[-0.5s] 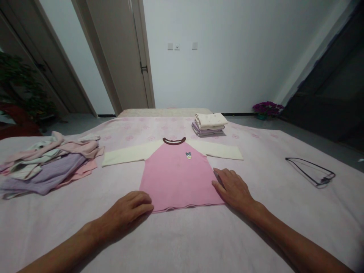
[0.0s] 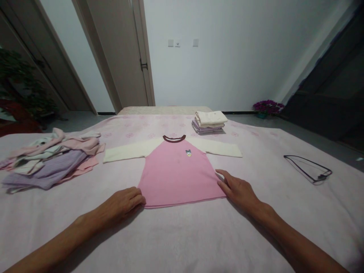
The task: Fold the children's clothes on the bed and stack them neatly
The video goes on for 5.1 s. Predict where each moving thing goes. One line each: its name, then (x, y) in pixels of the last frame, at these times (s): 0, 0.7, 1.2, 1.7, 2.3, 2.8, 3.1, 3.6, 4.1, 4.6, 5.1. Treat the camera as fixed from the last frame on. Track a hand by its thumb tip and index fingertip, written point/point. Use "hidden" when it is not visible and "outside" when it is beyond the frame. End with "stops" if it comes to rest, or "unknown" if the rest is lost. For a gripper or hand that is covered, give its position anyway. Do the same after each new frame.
left hand: (140, 202)/(142, 206) (152, 205)/(154, 207) (159, 208)/(159, 204) (173, 164)/(172, 155) (161, 157)/(162, 151) unknown
right hand: (219, 182)/(216, 173) (200, 200)/(197, 203) (204, 204)/(195, 206) (185, 155)/(183, 148) (184, 150)/(187, 143) (184, 150)/(187, 143) (185, 150)/(187, 143) (186, 149)/(186, 145) (170, 149)/(171, 155) (168, 143)/(166, 143) (179, 126)/(178, 123)

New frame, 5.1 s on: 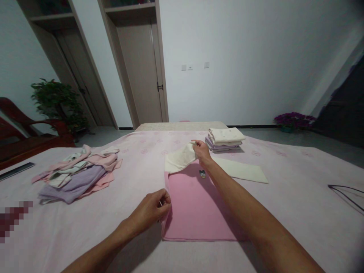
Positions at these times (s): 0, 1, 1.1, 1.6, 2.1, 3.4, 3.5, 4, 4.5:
pink child's shirt with cream sleeves: (191, 196) (194, 192) stops
left hand: (168, 205)/(168, 207) (176, 159)/(174, 165) (176, 158)/(174, 165) (175, 156)/(174, 156) (173, 157)/(170, 157) (172, 155)/(171, 157) (173, 156)/(171, 158) (176, 164)/(177, 159) (183, 178)/(180, 168)
right hand: (192, 146)/(191, 142) (174, 198)/(170, 196) (175, 200)/(170, 194) (187, 192)/(181, 189) (182, 203)/(178, 200) (182, 204)/(184, 208) (182, 207)/(185, 211) (181, 214)/(174, 204) (193, 207)/(183, 200)

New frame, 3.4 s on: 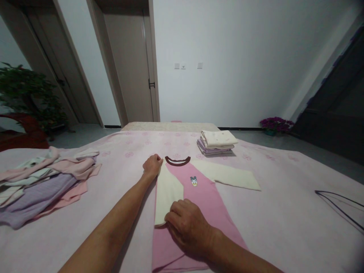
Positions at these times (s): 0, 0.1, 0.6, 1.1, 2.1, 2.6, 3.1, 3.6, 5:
pink child's shirt with cream sleeves: (186, 202) (186, 201) (185, 202) (186, 203) (185, 205) (185, 206) (189, 207) (192, 207) (179, 206)
left hand: (161, 159)/(159, 162) (161, 160)/(159, 162) (164, 170)/(166, 164) (172, 187)/(170, 175) (169, 266)/(167, 257) (165, 267)/(160, 268) (187, 245)/(188, 210) (189, 212)/(190, 198) (165, 153)/(163, 153)
right hand: (169, 223)/(171, 227) (169, 227)/(172, 231) (167, 237)/(160, 223) (182, 225)/(170, 217) (192, 239)/(186, 243) (190, 257)/(180, 262) (240, 173)/(238, 165) (237, 172)/(239, 172) (202, 220)/(198, 209)

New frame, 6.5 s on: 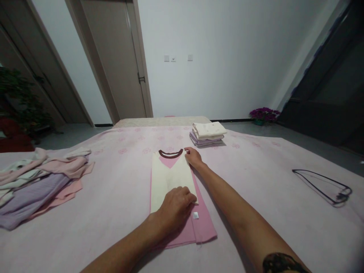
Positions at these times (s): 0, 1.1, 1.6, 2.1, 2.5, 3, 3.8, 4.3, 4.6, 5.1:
left hand: (193, 203)/(194, 204) (185, 264)/(192, 252) (188, 254)/(193, 245) (181, 195)/(183, 182) (180, 191)/(178, 175) (180, 192)/(180, 176) (175, 201)/(175, 183) (170, 219)/(174, 196) (168, 220)/(173, 199) (190, 265)/(201, 239)
right hand: (187, 156)/(184, 149) (196, 224)/(192, 225) (194, 207)/(189, 208) (194, 201)/(188, 204) (193, 181)/(187, 177) (179, 160)/(183, 152) (180, 193)/(178, 177) (183, 196)/(180, 180) (189, 190)/(184, 179) (190, 196)/(185, 184)

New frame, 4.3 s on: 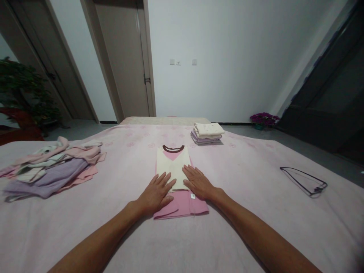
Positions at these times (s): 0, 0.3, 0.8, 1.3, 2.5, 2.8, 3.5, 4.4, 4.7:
pink child's shirt with cream sleeves: (177, 179) (177, 179) (177, 179) (177, 179) (177, 178) (177, 178) (176, 178) (174, 172) (173, 171)
left hand: (172, 198)/(176, 181) (170, 199)/(176, 183) (188, 226)/(197, 210) (185, 220)/(193, 212) (156, 189)/(161, 190) (157, 190)/(162, 190) (158, 186)/(160, 190) (155, 166)/(154, 171) (154, 166)/(154, 171)
right hand: (184, 182)/(182, 169) (189, 177)/(185, 169) (189, 182)/(185, 173) (188, 183)/(184, 174) (194, 181)/(190, 183) (194, 181)/(187, 179) (190, 188)/(187, 186) (191, 167)/(187, 160) (188, 161)/(187, 161)

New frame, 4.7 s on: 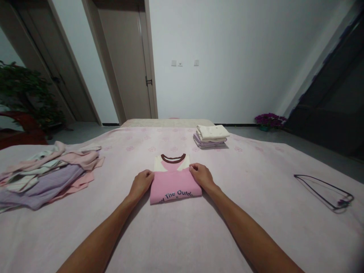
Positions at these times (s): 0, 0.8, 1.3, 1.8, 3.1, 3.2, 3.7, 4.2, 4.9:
pink child's shirt with cream sleeves: (175, 180) (175, 180) (175, 180) (175, 180) (172, 168) stops
left hand: (154, 174)/(154, 179) (155, 174)/(152, 177) (150, 188)/(157, 183) (153, 185)/(159, 186) (159, 168)/(157, 170) (159, 169)/(157, 166) (163, 163)/(162, 155) (169, 168)/(165, 159) (153, 164)/(152, 163)
right hand: (191, 168)/(189, 167) (191, 170)/(192, 168) (199, 179)/(192, 175) (197, 180)/(190, 179) (190, 164)/(188, 163) (190, 164)/(188, 162) (184, 161)/(184, 153) (176, 164)/(179, 156) (193, 158)/(191, 155)

